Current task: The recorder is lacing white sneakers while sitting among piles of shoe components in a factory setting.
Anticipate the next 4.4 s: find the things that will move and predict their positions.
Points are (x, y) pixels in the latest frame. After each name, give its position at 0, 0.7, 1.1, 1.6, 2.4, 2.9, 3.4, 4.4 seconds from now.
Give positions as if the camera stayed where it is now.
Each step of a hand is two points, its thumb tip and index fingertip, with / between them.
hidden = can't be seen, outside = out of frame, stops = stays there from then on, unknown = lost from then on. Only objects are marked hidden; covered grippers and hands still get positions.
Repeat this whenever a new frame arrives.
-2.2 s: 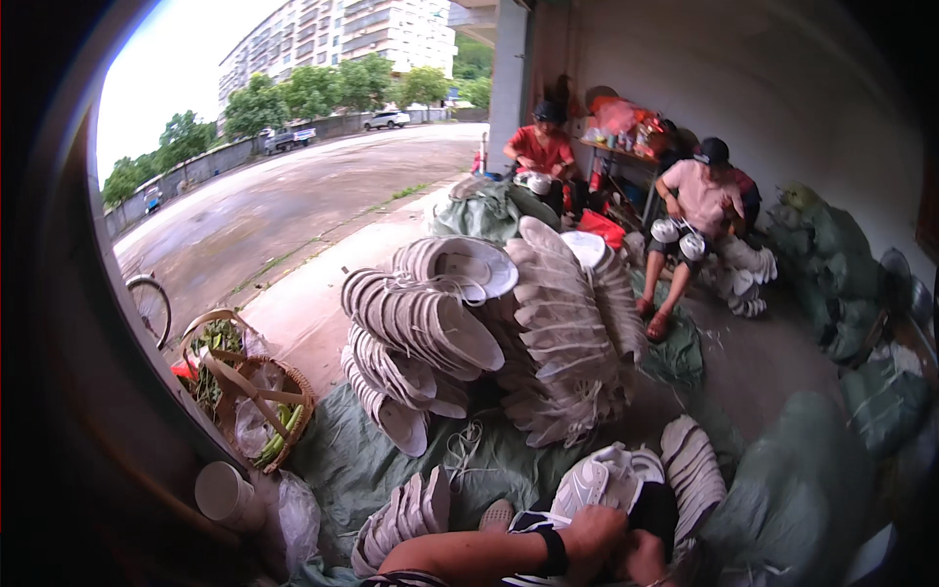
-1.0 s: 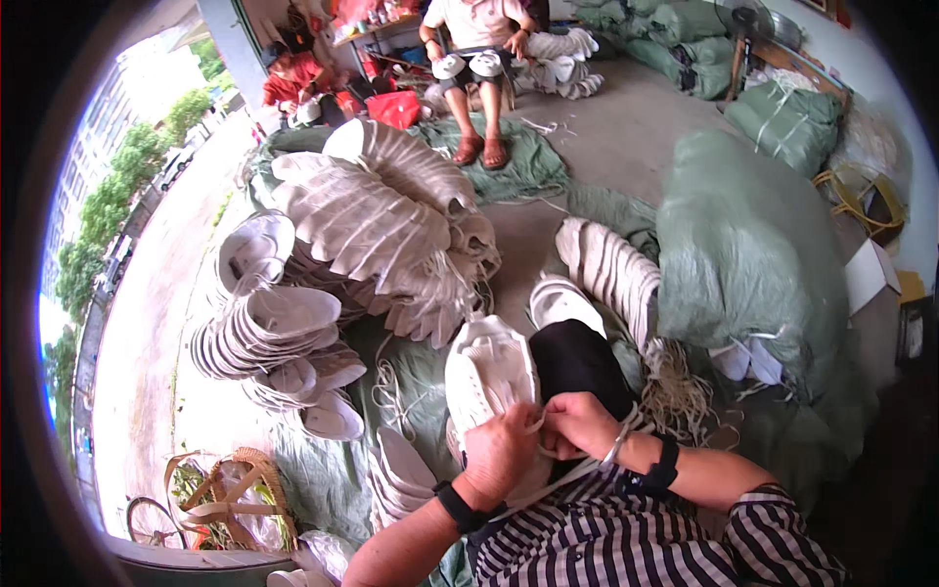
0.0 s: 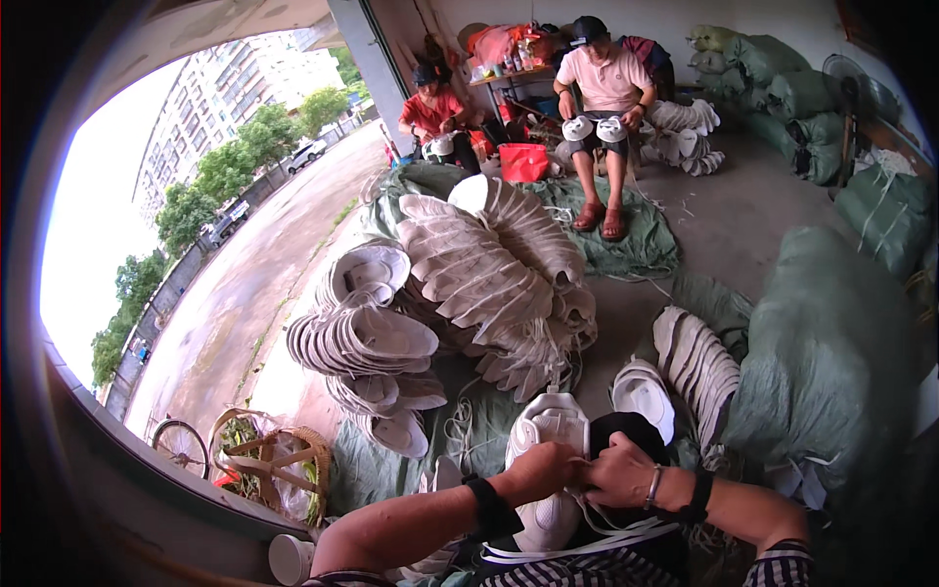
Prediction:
white shoelace: (590, 511) (587, 516) (589, 511) (600, 485) (621, 502) (584, 489) (578, 502) (564, 478)
left hand: (576, 472)/(578, 465) (574, 480)/(566, 488) (573, 476)/(573, 472) (548, 448)/(549, 440) (516, 483)/(523, 476) (527, 490)/(533, 492) (540, 499)/(535, 505) (555, 490)/(550, 483)
right hand: (588, 491)/(580, 474) (588, 495)/(580, 472) (588, 487)/(586, 475) (655, 420)/(651, 436) (633, 544)/(639, 542) (609, 504)/(614, 507) (563, 443)/(555, 460) (558, 489)/(556, 482)

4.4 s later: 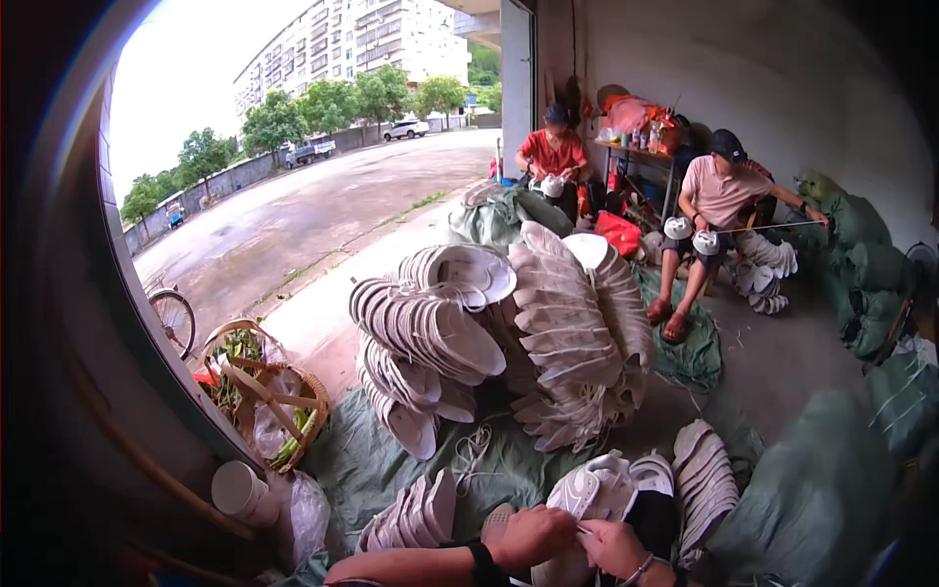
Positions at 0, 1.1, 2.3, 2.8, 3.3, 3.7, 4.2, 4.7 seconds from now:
white sneaker upper: (590, 502) (585, 500) (602, 505) (603, 528) (603, 528) (598, 511) stops
white shoelace: (584, 528) (626, 500) (677, 469) (680, 491) (682, 515) (607, 524) (618, 530) (613, 482)
left hand: (570, 536)/(567, 529) (588, 520)/(591, 502) (577, 548)/(596, 494) (650, 481)/(661, 467) (656, 507)/(652, 516) (568, 538)/(568, 519) (581, 543)/(588, 536) (571, 550)/(582, 542)
right hand: (578, 536)/(575, 529) (641, 443)/(641, 457) (767, 343)/(754, 341) unknown

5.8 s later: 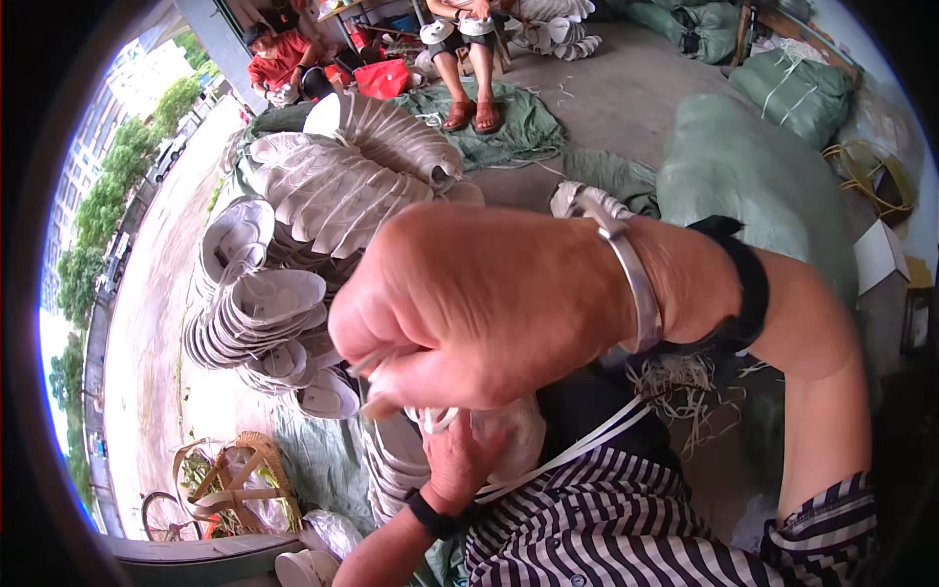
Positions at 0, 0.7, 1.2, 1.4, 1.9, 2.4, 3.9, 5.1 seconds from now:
white sneaker upper: (499, 437) (479, 380) (485, 389) (485, 389) (485, 389) (485, 389) (485, 383) (484, 339)
white shoelace: (436, 420) (492, 384) (442, 409) (505, 411) (507, 411) (506, 414) (511, 419) hidden
left hand: (496, 428)/(473, 395) (460, 384)/(471, 381) (275, 423)/(278, 426) (250, 510)/(255, 513) (366, 378)/(379, 379) (439, 420)/(448, 417) (473, 407)/(471, 416) (486, 378)/(486, 365)
right hand: (386, 414)/(433, 387) (553, 453)/(555, 448) (776, 244)/(771, 239) (810, 283)/(807, 277) (594, 360)/(588, 355) (533, 389)/(540, 390) (531, 401)/(535, 396) (535, 395)/(523, 378)

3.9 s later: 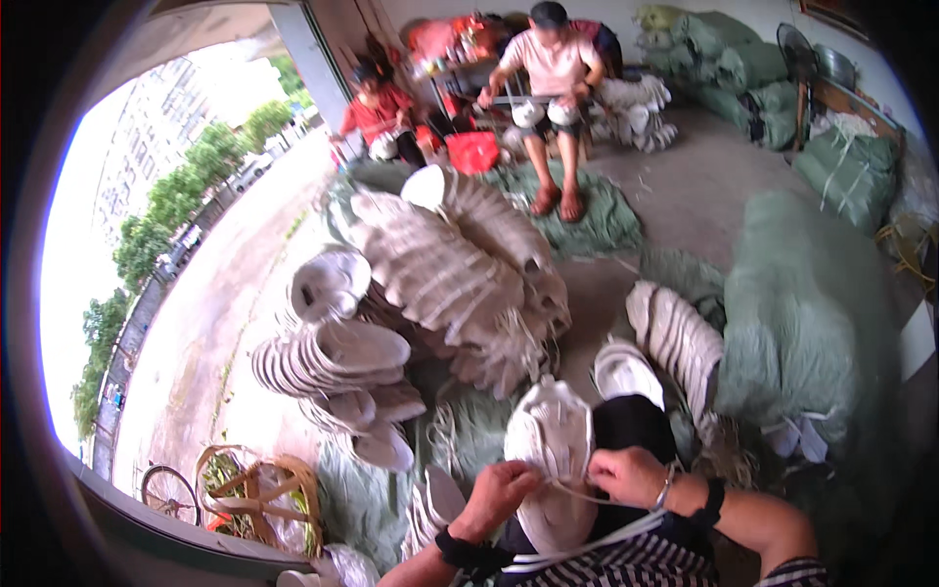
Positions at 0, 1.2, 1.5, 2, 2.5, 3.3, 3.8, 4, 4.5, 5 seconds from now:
white sneaker upper: (552, 458) (555, 418) (543, 418) (550, 430) (554, 462) stops
white shoelace: (569, 492) hidden hidden hidden (545, 485) (568, 471) (589, 464) (580, 469) stops
left hand: (538, 478)/(534, 485) (551, 453)/(552, 442) (568, 441)/(567, 435) (589, 449)/(576, 452) (522, 428)/(521, 420) (454, 468)/(465, 462) (550, 483)/(544, 476) (545, 475)/(545, 460) (550, 483)/(539, 481) (518, 480)/(508, 481)
right hand: (590, 478)/(594, 475) (594, 473)/(587, 458) (601, 473)/(588, 462) (605, 463)/(607, 454) (555, 478)/(547, 480) (654, 423)/(648, 431) (615, 512)/(609, 506) (611, 454)/(603, 450) (627, 450)/(627, 452) (676, 394)/(669, 406)

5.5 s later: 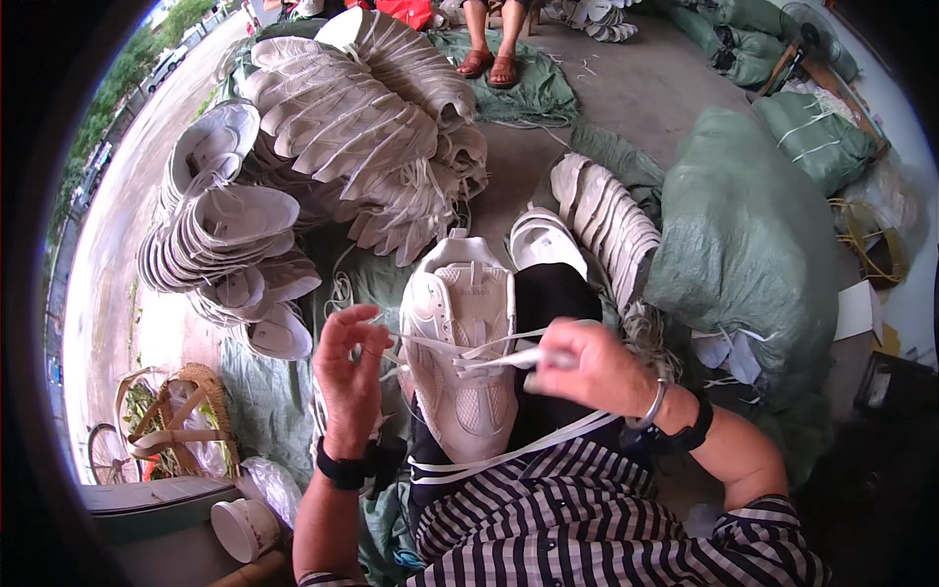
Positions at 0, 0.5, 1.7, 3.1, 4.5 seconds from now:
white shoelace: (477, 357) (478, 355) (491, 362) (483, 368) (494, 364)
left hand: (384, 329)/(377, 312) (354, 309)/(349, 289) (313, 331)/(328, 329) (439, 359)/(440, 368) (447, 354)/(448, 340)
right hand: (531, 381)/(541, 373) (523, 367)/(523, 376) (606, 311)/(601, 316) (525, 350)/(524, 349) (534, 341)/(533, 333)

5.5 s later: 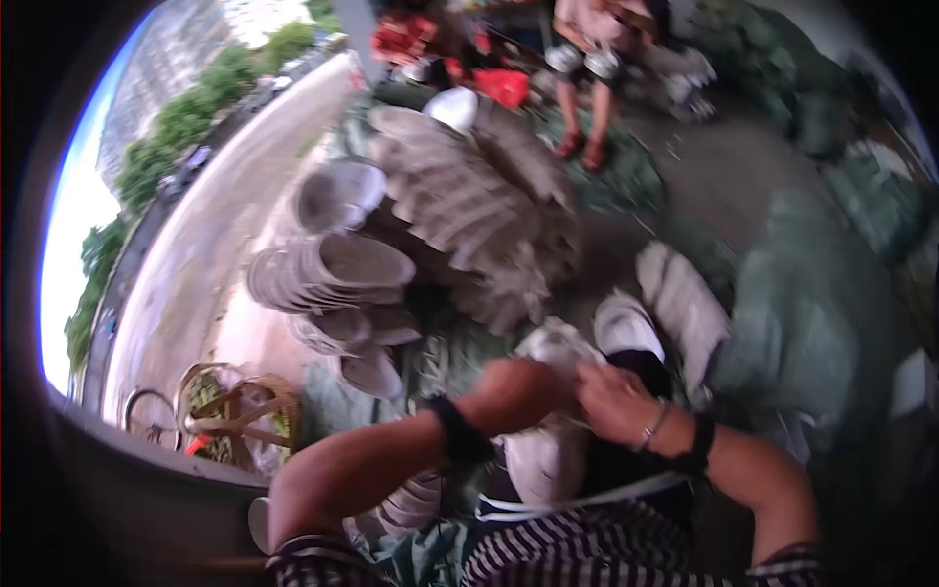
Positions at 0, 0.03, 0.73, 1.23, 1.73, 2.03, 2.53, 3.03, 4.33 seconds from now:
white shoelace: hidden hidden (576, 425) (564, 403) (571, 402) (584, 407) (582, 404) (572, 411) (553, 413)
left hand: (547, 401)/(544, 393) (543, 398)/(536, 394) (555, 362)/(551, 370) (571, 388)/(579, 375) (345, 328)/(362, 323) (481, 387)/(492, 393) (543, 429)/(534, 416) (519, 415)/(508, 406) (353, 356)/(355, 368)
right hand: (592, 407)/(592, 403) (588, 405)/(589, 401) (604, 340)/(595, 346) (608, 354)/(594, 402) (803, 308)/(796, 315) (723, 328)/(715, 328) (649, 351)/(646, 361) (704, 353)/(698, 357) (651, 410)/(645, 412)

